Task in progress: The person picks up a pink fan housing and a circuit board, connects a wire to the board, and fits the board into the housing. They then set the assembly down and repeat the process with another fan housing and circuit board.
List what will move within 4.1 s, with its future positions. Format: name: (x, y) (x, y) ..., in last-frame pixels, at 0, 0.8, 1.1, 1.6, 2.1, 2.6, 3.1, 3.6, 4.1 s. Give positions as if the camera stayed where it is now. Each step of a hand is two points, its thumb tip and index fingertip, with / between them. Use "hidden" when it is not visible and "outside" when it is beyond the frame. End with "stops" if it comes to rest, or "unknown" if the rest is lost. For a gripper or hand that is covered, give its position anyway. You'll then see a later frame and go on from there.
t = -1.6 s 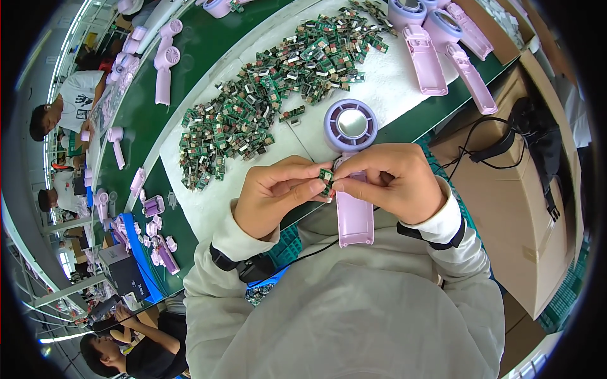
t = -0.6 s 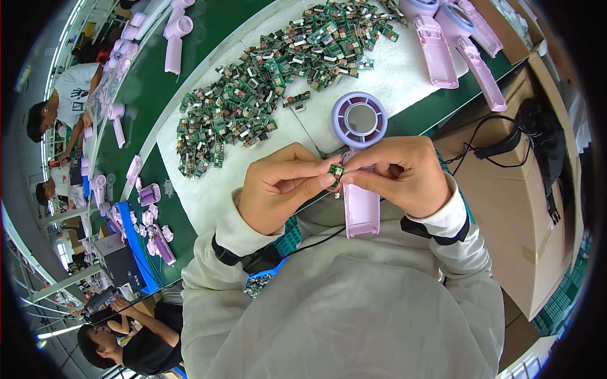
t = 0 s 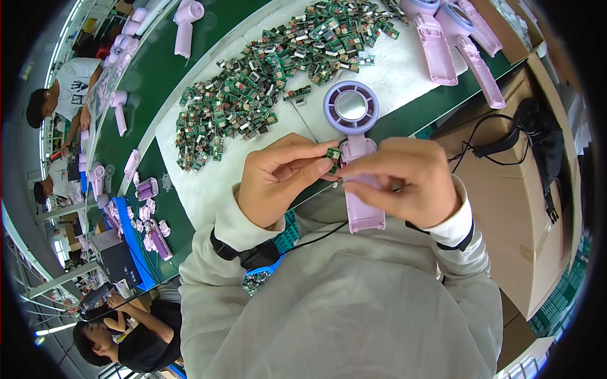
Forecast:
pink fan housing: (358, 154) (361, 153) (359, 151) (362, 154) (362, 156) (363, 151) (359, 145) (363, 144) outside
small green circuit board: (333, 156) (336, 160) (339, 160) (337, 159) (331, 156) (332, 155) (333, 159) (324, 166) hidden
left hand: (322, 169)/(332, 146) (321, 172)/(333, 148) (319, 174)/(335, 152) (319, 175)/(334, 154) (323, 169)/(330, 144) (323, 169)/(328, 143) (322, 174)/(327, 152) (338, 203)/(315, 133) (187, 2)/(196, 2)
right hand: (353, 181)/(348, 168) (359, 164)/(357, 153) (360, 168)/(357, 156) (361, 166)/(355, 154) (361, 173)/(355, 157) (355, 161)/(354, 150) (348, 171)/(350, 159) (349, 172)/(351, 162) (368, 92)/(366, 80)

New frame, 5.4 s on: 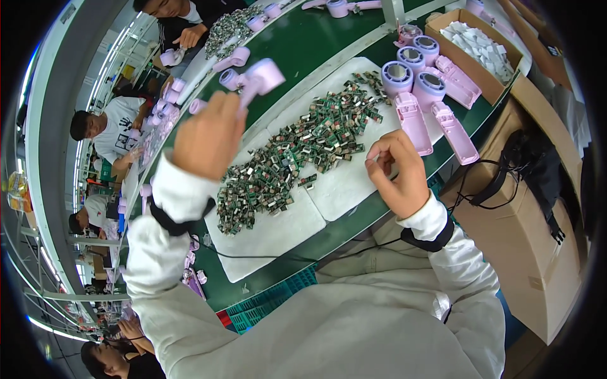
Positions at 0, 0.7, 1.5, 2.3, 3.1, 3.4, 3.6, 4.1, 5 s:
pink fan housing: (254, 85) (356, 189) (361, 189) (364, 188) (365, 190) (368, 192) (368, 195) (370, 202) (371, 210)
small green circuit board: hidden hidden hidden (328, 199) (334, 193) (337, 190) (342, 193) (349, 200) (347, 216)
left hand: (242, 116)/(232, 115) (322, 210)/(310, 206) (311, 198)/(311, 188) (331, 212)/(325, 199) (334, 210)/(330, 190) (336, 206)/(332, 186) (336, 208)/(338, 188) (335, 211)/(342, 195) (338, 222)/(346, 205)
right hand: (372, 167)/(375, 157) (362, 200)/(360, 182) (352, 206)/(345, 202) (349, 197)/(354, 188) (354, 198)/(350, 186) (356, 204)/(354, 193) (357, 206)/(355, 195) (359, 210)/(359, 199) (363, 225)/(362, 212)

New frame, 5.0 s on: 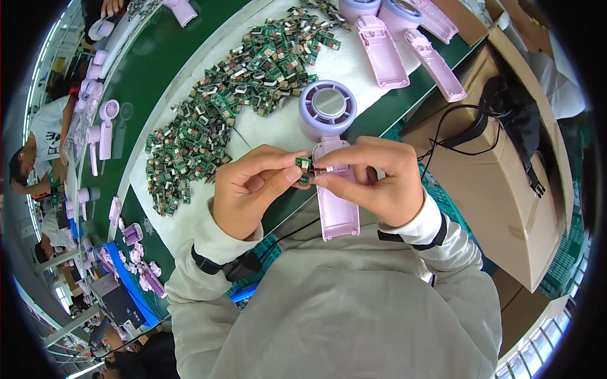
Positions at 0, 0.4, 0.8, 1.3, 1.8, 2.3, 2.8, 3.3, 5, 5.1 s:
pink fan housing: (333, 158) (337, 155) (338, 153) (336, 159) (334, 158) (331, 167) (127, 4) (144, 1) stops
small green circuit board: (303, 169) (309, 163) (314, 161) (315, 172) (315, 174) (311, 181) (126, 20) outside stops
pink fan housing: (107, 127) (107, 127) (107, 127) (107, 127) (107, 127) (107, 127) (126, 83) (136, 65) (315, 140) (315, 140)
left hand: (294, 179)/(303, 156) (297, 174)/(308, 153) (301, 175)/(311, 154) (300, 185)/(308, 163) (299, 187)/(307, 168) (319, 205)/(289, 128) (142, 34)/(150, 28) (139, 63)/(133, 69) (293, 166)/(279, 166) (295, 169)/(281, 168)
right hand: (328, 180)/(324, 163) (329, 185)/(321, 171) (337, 169)/(336, 158) (336, 177)/(335, 167) (331, 181)/(324, 166) (334, 183)/(328, 167) (371, 146)/(360, 142) (319, 136)/(329, 138) (312, 164)/(297, 140) (312, 164)/(297, 141)

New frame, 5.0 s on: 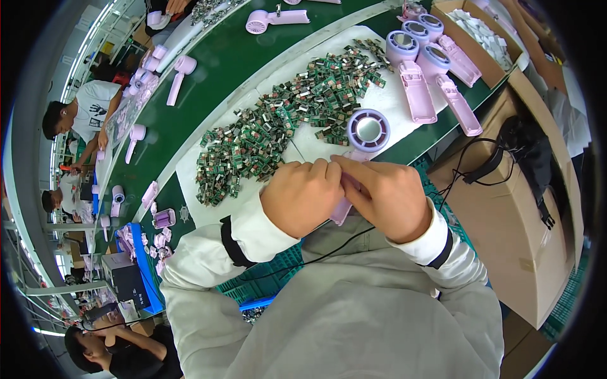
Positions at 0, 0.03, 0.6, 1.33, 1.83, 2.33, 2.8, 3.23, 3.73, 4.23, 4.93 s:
pink fan housing: (357, 161) (357, 162) (366, 169) (370, 168) (368, 181) (360, 189) (364, 188) (363, 185) (360, 186) (361, 186) (366, 193)
small green circuit board: hidden hidden hidden hidden (331, 178) (336, 187) (340, 195) (341, 195) (339, 189) (344, 193) (344, 202)
left hand: (335, 182)/(323, 179) (336, 185)/(325, 182) (329, 154)/(336, 140) (322, 156)/(333, 146) (319, 185)/(326, 167) (327, 195)/(334, 174) (332, 203)/(344, 187) (332, 200)/(342, 182) (330, 195)/(338, 176) (329, 200)/(340, 183) (336, 211)/(349, 194)
right hand: (353, 180)/(343, 158) (352, 180)/(343, 159) (355, 181)/(356, 174) (359, 177)/(360, 164) (358, 189)/(359, 176) (351, 194)/(352, 182) (357, 197)/(356, 187) (358, 200)/(350, 189) (357, 201)/(353, 193) (359, 197)/(360, 189) (364, 204)/(360, 193)

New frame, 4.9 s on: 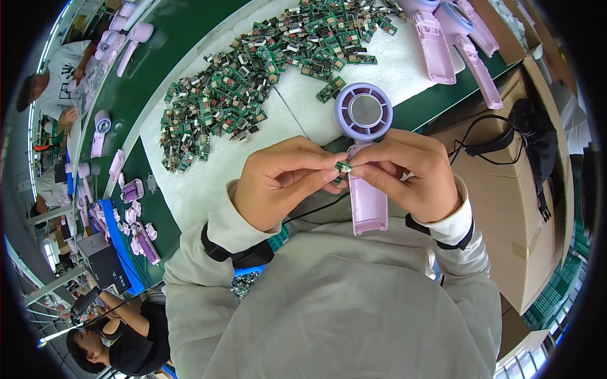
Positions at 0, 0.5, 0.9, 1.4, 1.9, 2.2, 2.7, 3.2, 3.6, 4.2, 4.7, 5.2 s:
pink fan housing: (366, 156) (366, 161) (363, 160) outside (197, 0) outside stops
small green circuit board: (342, 170) (347, 175) (346, 169) (279, 70) (219, 1) outside stops
pink fan housing: (134, 45) (134, 45) (134, 45) (134, 45) (134, 45) (164, 7) (153, 25) (231, 30) (369, 141) (378, 130) (374, 117) (376, 119)
small green circuit board: (330, 89) (330, 89) (330, 89) (330, 89) (330, 89) (335, 89) (337, 89) (354, 86) (352, 125) (352, 117) (342, 112) (342, 115)
left hand: (328, 178)/(345, 157) (330, 181)/(349, 162) (350, 198)/(357, 165) (163, 28)/(174, 21) (185, 19)/(191, 12) (159, 33)/(150, 26) (149, 36)/(144, 47) (205, 74)/(216, 67) (336, 150)/(338, 137) (327, 129)/(327, 141) (324, 119)/(313, 116) (331, 122)/(349, 87)
right hand: (363, 170)/(359, 157) (362, 176)/(362, 165) (360, 179)/(359, 168) (381, 119)/(379, 109) (347, 109)/(347, 82) (344, 111)/(344, 83) (344, 106)/(344, 83) (362, 104)/(360, 88) (357, 140)/(359, 122) (363, 133)/(363, 114) (358, 134)/(353, 118) (360, 135)/(355, 118)

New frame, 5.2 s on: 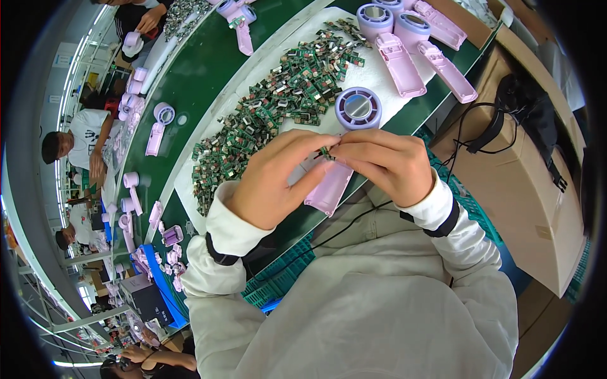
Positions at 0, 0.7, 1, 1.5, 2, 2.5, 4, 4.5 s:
pink fan housing: (343, 152) (335, 154) (341, 157) (347, 158) (350, 156) (351, 160) (360, 163) (362, 163)
small green circuit board: (324, 153) (318, 164) (316, 169) (312, 176) (321, 152) hidden (332, 165) (338, 167)
left hand: (322, 159)/(328, 128) (287, 175)/(302, 154) (270, 178)/(285, 159) (313, 185)/(321, 167) (326, 171)/(323, 159) (323, 172)/(324, 166) (319, 177)/(325, 157) (329, 181)/(335, 162)
right hand: (350, 164)/(341, 151) (334, 164)/(325, 152) (339, 165)/(333, 155) (341, 167)/(338, 157) (345, 167)/(344, 158) (345, 170)/(341, 161) (352, 171)/(348, 159) (358, 173)/(353, 160)

